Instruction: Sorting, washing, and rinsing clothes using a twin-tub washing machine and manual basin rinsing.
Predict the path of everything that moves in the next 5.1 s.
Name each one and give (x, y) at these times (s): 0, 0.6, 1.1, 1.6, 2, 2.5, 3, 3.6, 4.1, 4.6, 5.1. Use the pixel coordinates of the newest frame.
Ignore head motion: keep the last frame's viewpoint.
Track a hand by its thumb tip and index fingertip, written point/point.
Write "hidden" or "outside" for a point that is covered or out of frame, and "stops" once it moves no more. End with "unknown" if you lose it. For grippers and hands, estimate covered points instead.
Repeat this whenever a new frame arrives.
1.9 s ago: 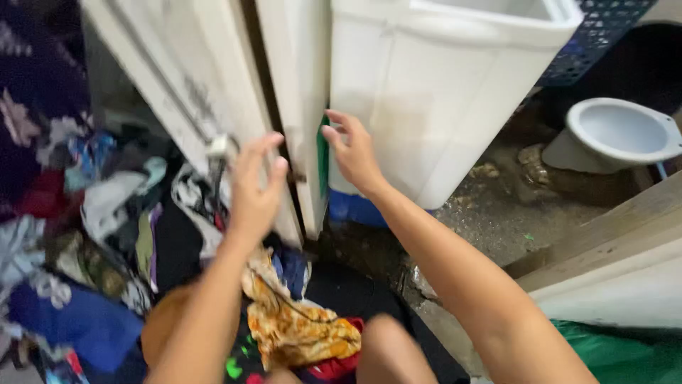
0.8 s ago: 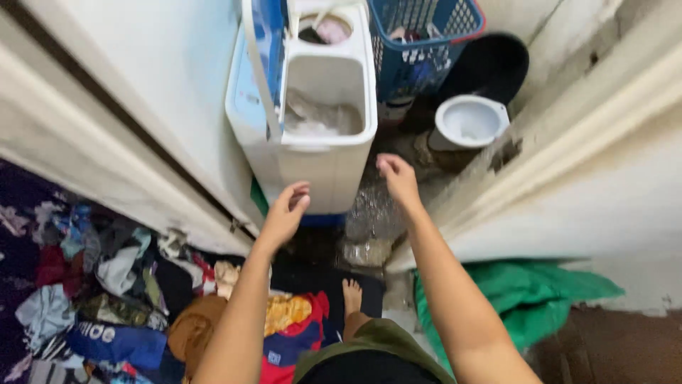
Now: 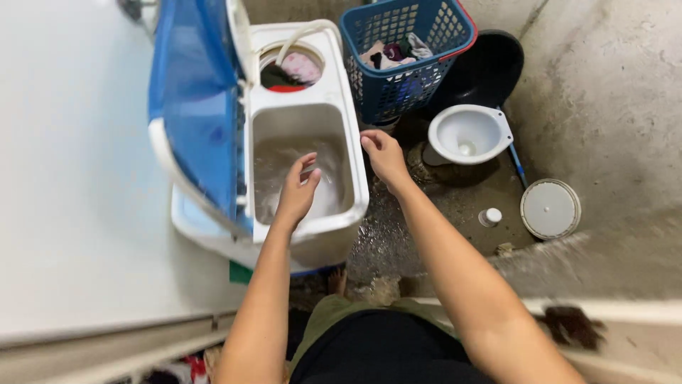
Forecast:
small white garment: (392, 64) (392, 64) (392, 64) (392, 64) (392, 64) (382, 74) (388, 48) (339, 20) (277, 162) hidden hidden
small pink patterned cloth: hidden (398, 68) (398, 68) (398, 68) (398, 68) (399, 78) (379, 64) (342, 38) (290, 96) (232, 211) (291, 210)
left hand: (319, 172)/(315, 155) (304, 114)/(305, 103) (326, 101)/(325, 95) (382, 58)/(379, 51) (376, 50)/(374, 46) (367, 36)/(364, 34) (377, 30)/(369, 28) (332, 27)/(310, 30) (276, 150)/(243, 164) (264, 172)/(229, 177) (313, 42)/(298, 39)
right hand: (363, 138)/(360, 136) (361, 88)/(360, 86) (367, 74)/(368, 72) (406, 54)/(407, 51) (404, 55)/(406, 48) (392, 81)/(390, 74) (392, 39)/(391, 45) outside (299, 32)/(287, 27) (288, 62)/(267, 60) (342, 45)/(333, 41)

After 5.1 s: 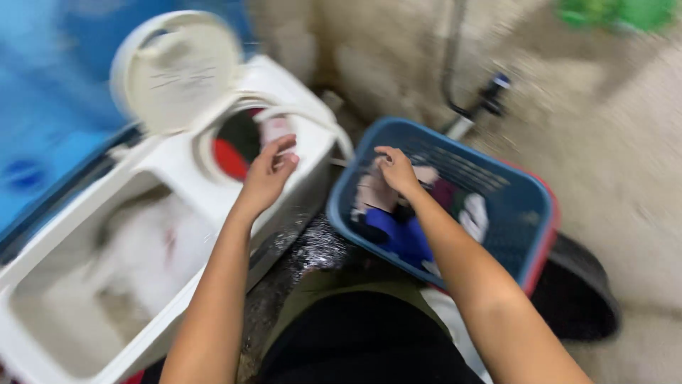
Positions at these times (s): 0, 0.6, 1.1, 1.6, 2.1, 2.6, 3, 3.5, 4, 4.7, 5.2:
light grey garment: (474, 217) (456, 220) (421, 189) (392, 204) (389, 226) (105, 235) hidden hidden hidden hidden hidden
dark green garment: (458, 202) (458, 202) (458, 202) (453, 207) (384, 179) outside (112, 275) (198, 258) (198, 258) hidden hidden
black garment: (420, 194) (420, 194) (420, 194) (420, 194) (420, 194) (420, 194) (420, 194) (420, 194) (409, 206) (374, 227) (393, 178)
left hand: (294, 158)/(291, 136) (382, 213)/(382, 197) (407, 221)/(406, 184) (386, 207)/(382, 199) (381, 217)/(382, 201) (35, 238)/outside (166, 258)/(130, 236) (345, 215)/(345, 196) (359, 225)/(358, 210) (355, 211)/(353, 195) (390, 200)/(376, 147)
right hand: (379, 162)/(376, 148) (440, 222)/(444, 215) (413, 212)/(403, 201) (459, 199)/(455, 199) (394, 204)/(380, 199) (300, 220)/(284, 208) (298, 220)/(288, 210) (409, 226)/(411, 212) (401, 215)/(425, 202) (375, 251)/(374, 245) (396, 161)/(392, 162)

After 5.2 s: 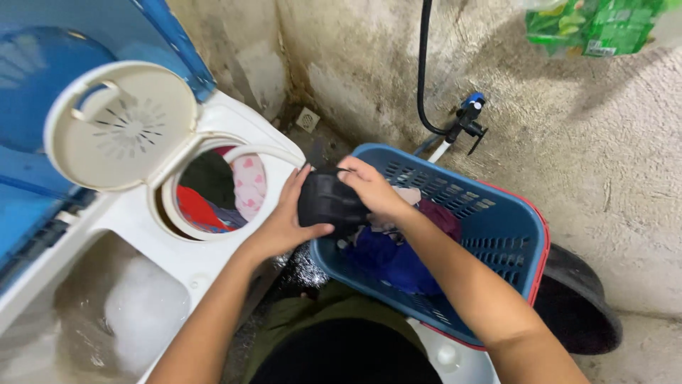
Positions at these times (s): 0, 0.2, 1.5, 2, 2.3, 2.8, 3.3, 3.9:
black garment: (330, 202) (292, 192) hidden hidden hidden hidden hidden hidden
beige garment: (403, 198) (403, 198) (403, 198) (403, 198) (403, 198) (365, 199) (385, 210) (3, 302)
grey garment with dark striped panel: (390, 223) (390, 223) (390, 223) (390, 223) (390, 223) (393, 237) (398, 253) (219, 192)
royal blue garment: (394, 261) (394, 261) (394, 261) (394, 261) (394, 261) (394, 261) (396, 268) (243, 338)
left hand: (329, 226)/(308, 167) (298, 206)/(276, 145) (52, 260)/(30, 240) (311, 237)/(315, 212) (344, 246)/(348, 226) (326, 249)/(327, 230) (365, 252)/(354, 198) (12, 236)/(22, 184)
right hand: (340, 179)/(337, 180) (286, 164)/(282, 156) (278, 190)/(275, 184) (419, 254)/(431, 243) (399, 226)/(412, 208) (375, 219)/(388, 199) (398, 227)/(401, 213) (243, 158)/(248, 42)

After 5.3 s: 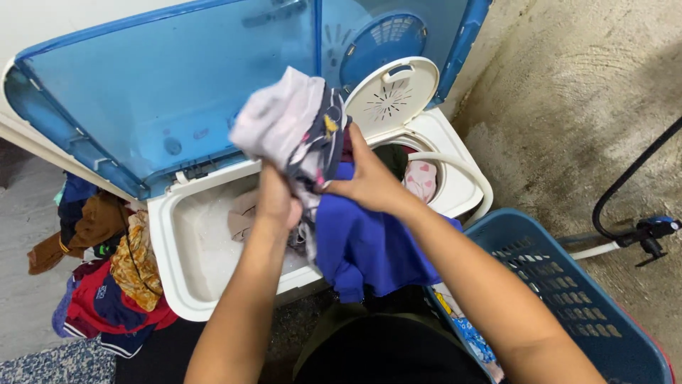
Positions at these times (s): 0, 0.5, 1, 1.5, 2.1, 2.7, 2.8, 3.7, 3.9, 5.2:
grey garment with dark striped panel: (293, 128) (198, 187) (217, 271) (217, 271) (217, 271) (217, 271) hidden hidden hidden hidden
maroon garment: (347, 144) (380, 63) (274, 115) (196, 205) (250, 250) (250, 250) (250, 250) hidden hidden hidden
royal blue garment: (373, 240) (376, 187) (320, 226) (320, 179) (259, 178) (286, 221) stops
blue daisy-print garment: (472, 339) (472, 339) (472, 339) (472, 339) (472, 339) (472, 339) (472, 339) (426, 268) (443, 267) (381, 187)
white underwear with grey waistband: hidden (458, 285) (458, 285) (458, 285) (458, 285) (458, 285) (458, 285) hidden hidden (491, 172)
light pink printed garment: (489, 297) (489, 297) (489, 297) (489, 297) (489, 297) (489, 297) (489, 297) (489, 297) (481, 278) (526, 217)
left hand: (283, 145)/(295, 129) (160, 163)/(148, 150) (260, 157)/(255, 132) (166, 210)/(143, 194) (238, 189)/(221, 171) (439, 233)/(443, 212) (460, 247)/(467, 228) (465, 264)/(466, 251) (464, 259)/(466, 241) (356, 173)/(324, 132)
right hand: (319, 189)/(337, 117) (388, 95)/(381, 47) (292, 154)/(240, 69) (263, 104)/(238, 52) (274, 164)/(272, 124) (529, 295)/(531, 293) (527, 305)/(534, 304) (488, 255)/(482, 249) (480, 278)/(483, 275) (561, 175)/(549, 151)

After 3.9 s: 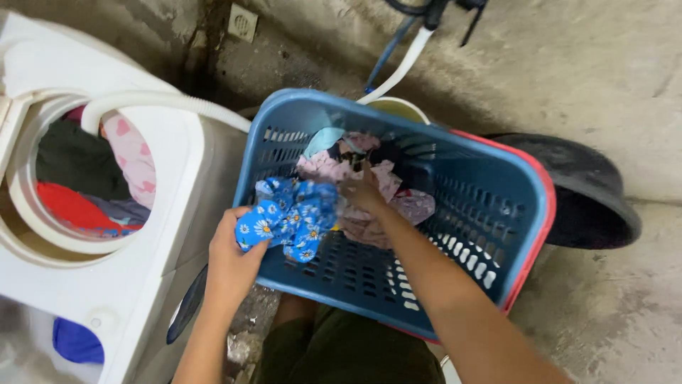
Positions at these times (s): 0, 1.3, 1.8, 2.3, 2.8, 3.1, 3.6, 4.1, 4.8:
blue daisy-print garment: (288, 218) outside hidden hidden hidden hidden hidden hidden hidden
light pink printed garment: (346, 174) (226, 192) outside outside outside (41, 344) (41, 344) hidden hidden
dusty pink textured garment: (365, 227) (365, 227) (365, 227) (365, 227) (365, 227) (365, 227) (365, 227) (365, 227) (315, 240)
lilac printed garment with red trim: (413, 206) (413, 206) (413, 206) (413, 206) (413, 206) (413, 206) (413, 206) (413, 206) (280, 237)
left hand: (266, 239)/(252, 213) outside unknown
right hand: (338, 187)/(340, 178) outside unknown

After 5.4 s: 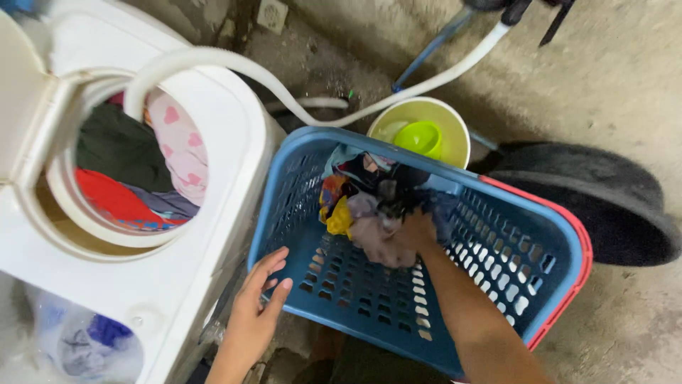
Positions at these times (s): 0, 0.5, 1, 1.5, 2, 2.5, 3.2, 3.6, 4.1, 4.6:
dusty pink textured garment: (382, 241) (247, 323) hidden hidden hidden hidden hidden hidden hidden hidden
lilac printed garment with red trim: (363, 205) (182, 178) outside outside hidden hidden hidden hidden hidden hidden
camouflage underwear: (392, 197) (300, 181) outside hidden hidden outside (38, 362) (38, 362) hidden hidden
dark denim shorts: (437, 208) (327, 297) outside outside outside outside (77, 369) stops
dark shorts with light blue trim: (350, 164) (350, 164) (350, 164) (350, 164) (350, 164) (350, 164) (350, 164) (350, 164) (365, 165) (392, 208)
left hand: (289, 283)/(285, 251) outside/(158, 303) unknown
right hand: (389, 235)/(404, 215) (303, 352)/(310, 262) unknown

